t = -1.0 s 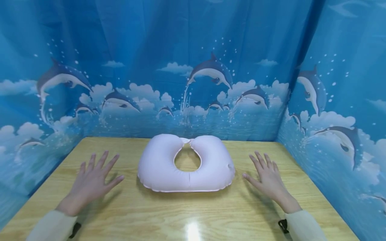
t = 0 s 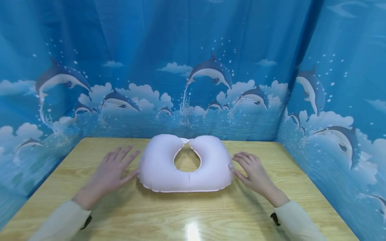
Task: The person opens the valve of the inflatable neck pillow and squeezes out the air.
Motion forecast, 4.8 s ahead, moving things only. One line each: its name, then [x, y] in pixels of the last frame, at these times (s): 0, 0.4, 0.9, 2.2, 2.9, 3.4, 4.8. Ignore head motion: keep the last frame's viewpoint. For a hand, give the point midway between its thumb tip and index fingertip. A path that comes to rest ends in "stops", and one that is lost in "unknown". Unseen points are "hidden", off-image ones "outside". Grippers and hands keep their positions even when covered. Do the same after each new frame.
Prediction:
left hand: [139, 162] [149, 163] [160, 165] unknown

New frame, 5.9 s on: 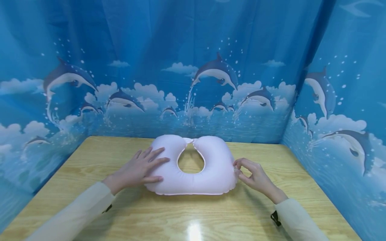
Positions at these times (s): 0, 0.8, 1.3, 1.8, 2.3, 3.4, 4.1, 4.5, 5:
left hand: [166, 170] [166, 170] [175, 170] [197, 173] [213, 172] [217, 173] [216, 175] stops
right hand: [238, 172] [233, 168] [229, 170] [228, 171] [227, 172] [225, 174] [225, 176] stops

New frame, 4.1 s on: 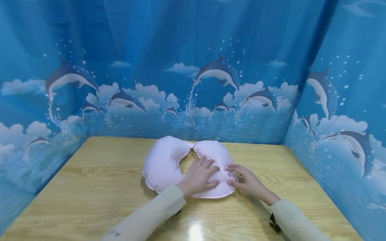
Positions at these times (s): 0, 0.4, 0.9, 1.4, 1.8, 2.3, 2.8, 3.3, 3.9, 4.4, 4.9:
left hand: [218, 175] [218, 176] [218, 177] [217, 178] [216, 179] [216, 180] [215, 181] [214, 181] [202, 167] [177, 152] [175, 155]
right hand: [227, 177] [226, 177] [226, 178] [224, 179] [224, 179] [223, 180] [223, 180] stops

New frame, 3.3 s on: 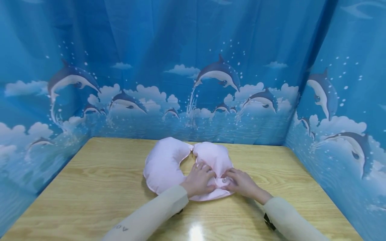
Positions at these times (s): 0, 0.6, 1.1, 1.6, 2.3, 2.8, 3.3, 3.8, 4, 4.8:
left hand: [215, 181] [203, 167] [178, 153] [176, 156] [177, 160] stops

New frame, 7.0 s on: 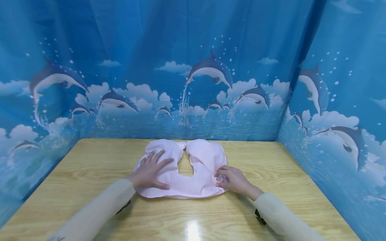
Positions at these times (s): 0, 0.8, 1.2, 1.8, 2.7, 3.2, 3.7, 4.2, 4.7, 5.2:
left hand: [172, 173] [172, 173] [173, 172] [169, 165] [172, 165] [172, 167] [172, 169] [174, 169] stops

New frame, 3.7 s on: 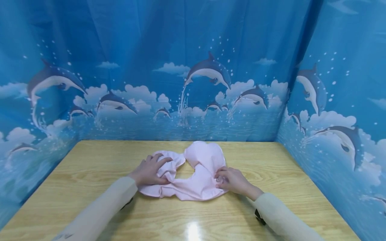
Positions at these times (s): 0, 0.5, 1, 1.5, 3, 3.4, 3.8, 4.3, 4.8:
left hand: [171, 171] [174, 170] [175, 169] [176, 170] [177, 172] [177, 172] [175, 172] [163, 178] [151, 189]

